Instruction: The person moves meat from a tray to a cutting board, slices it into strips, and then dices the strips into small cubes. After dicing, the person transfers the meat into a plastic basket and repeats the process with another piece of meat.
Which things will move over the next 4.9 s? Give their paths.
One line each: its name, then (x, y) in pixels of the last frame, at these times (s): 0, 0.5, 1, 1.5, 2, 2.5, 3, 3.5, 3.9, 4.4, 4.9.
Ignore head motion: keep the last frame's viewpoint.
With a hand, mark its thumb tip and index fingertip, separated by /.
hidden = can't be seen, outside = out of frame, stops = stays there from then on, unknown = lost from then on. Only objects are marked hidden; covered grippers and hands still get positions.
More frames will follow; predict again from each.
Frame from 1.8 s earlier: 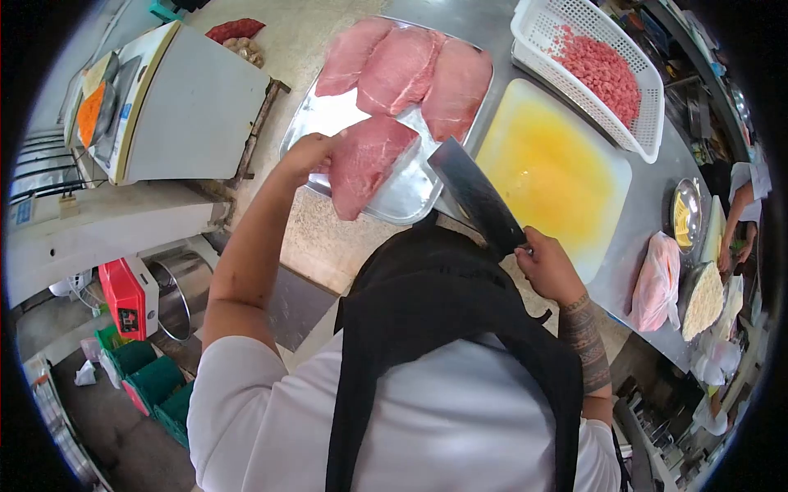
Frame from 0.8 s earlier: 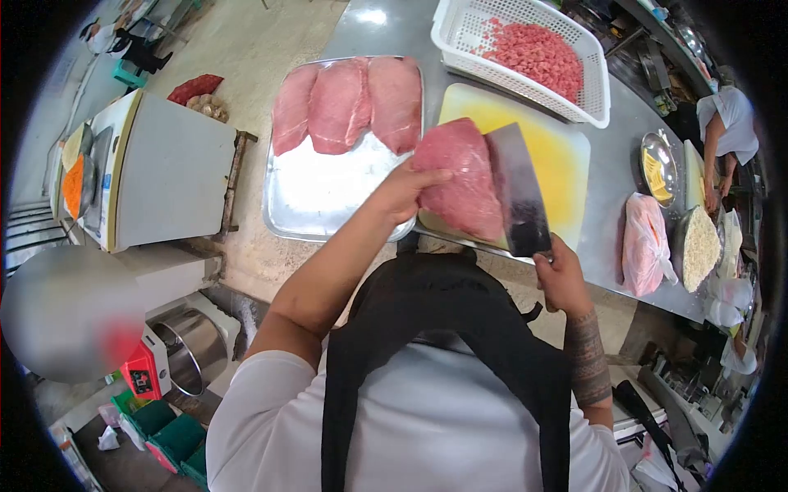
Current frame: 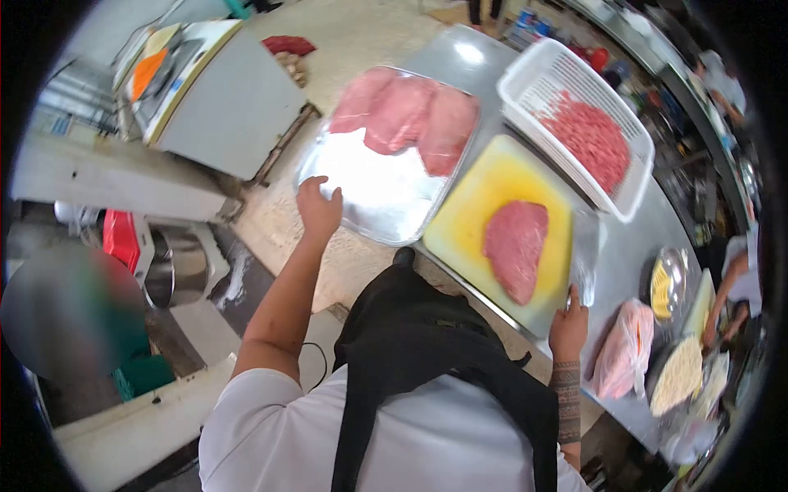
dark pink chunk of raw meat: (516, 247) (516, 247) (516, 247) (523, 249) (521, 262) (519, 259) (521, 265) stops
steel cleaver: (584, 256) (580, 241) (583, 260) (566, 262) (561, 258) (554, 209) (548, 261) (539, 271) (556, 255) (555, 211) (552, 241)
left hand: (336, 192)/(323, 179) (313, 152)/(310, 144) (315, 137)/(313, 122) (520, 218)/(527, 203) (533, 230)/(549, 219) (531, 232)/(546, 218) (534, 231)/(547, 220) stops
right hand: (562, 312)/(576, 286) (553, 277)/(570, 263) (559, 322)/(575, 308) (546, 325)/(560, 315) (543, 334)/(552, 328) (543, 274)/(549, 270) (532, 334)/(540, 326) (519, 347)/(526, 342) (539, 330)/(549, 324) (540, 279)/(547, 274) (536, 311)/(543, 303)

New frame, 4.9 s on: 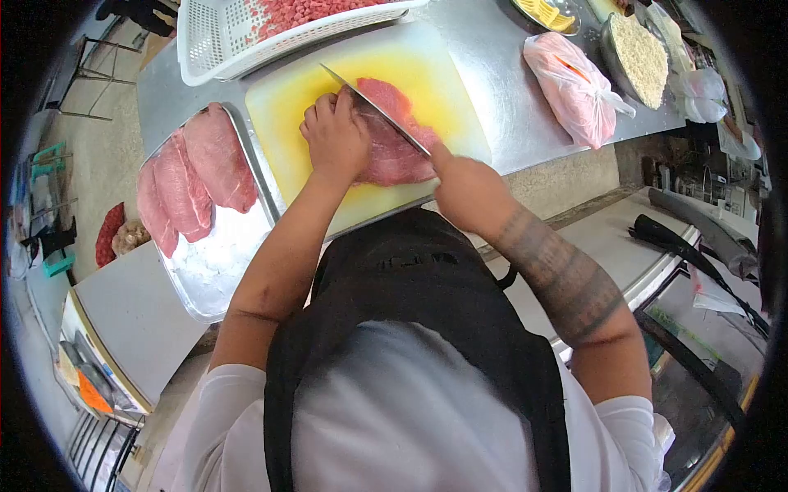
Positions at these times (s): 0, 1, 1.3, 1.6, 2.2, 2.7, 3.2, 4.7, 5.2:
steel cleaver: (377, 109) (356, 91) (348, 88) (363, 105) (387, 116) (351, 95) (373, 118) (355, 109) (378, 129)
right hand: (445, 178)/(442, 162) (425, 155)/(424, 137) (415, 149)/(414, 133) (427, 169)/(424, 153) (458, 190)/(459, 174) (419, 161)/(418, 145) (439, 182)/(439, 177) (425, 176)/(421, 157) (439, 199)/(440, 183)

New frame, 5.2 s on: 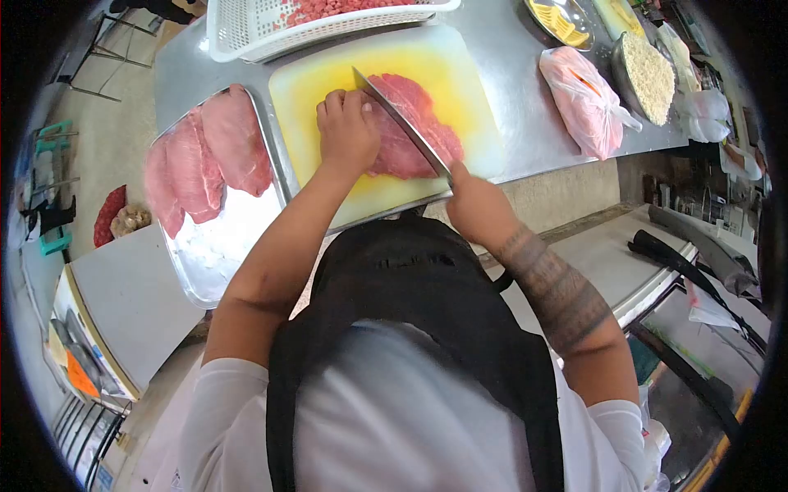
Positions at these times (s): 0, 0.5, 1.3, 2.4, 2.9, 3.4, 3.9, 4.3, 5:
dark pink chunk of raw meat: (405, 133) (404, 131) (406, 129) (400, 123) (402, 125) (403, 128) (402, 127) (398, 106) (401, 125)
steel cleaver: (401, 123) (416, 127) (416, 143) (379, 103) (404, 135) (412, 151) (407, 132) (338, 79) (390, 124)
left hand: (368, 109)/(363, 94) (366, 117)/(364, 93) (366, 116)/(364, 98) (364, 122)/(362, 99) (363, 119)/(361, 101) (363, 116)/(359, 98) (361, 121)/(359, 99) stops
right hand: (456, 195)/(458, 179) (479, 208)/(485, 194) (475, 219)/(477, 205) (441, 171)/(442, 153) (461, 207)/(462, 186) (463, 226)/(467, 210) (474, 214)/(478, 198) (391, 145)/(394, 130) (454, 209)/(459, 190)

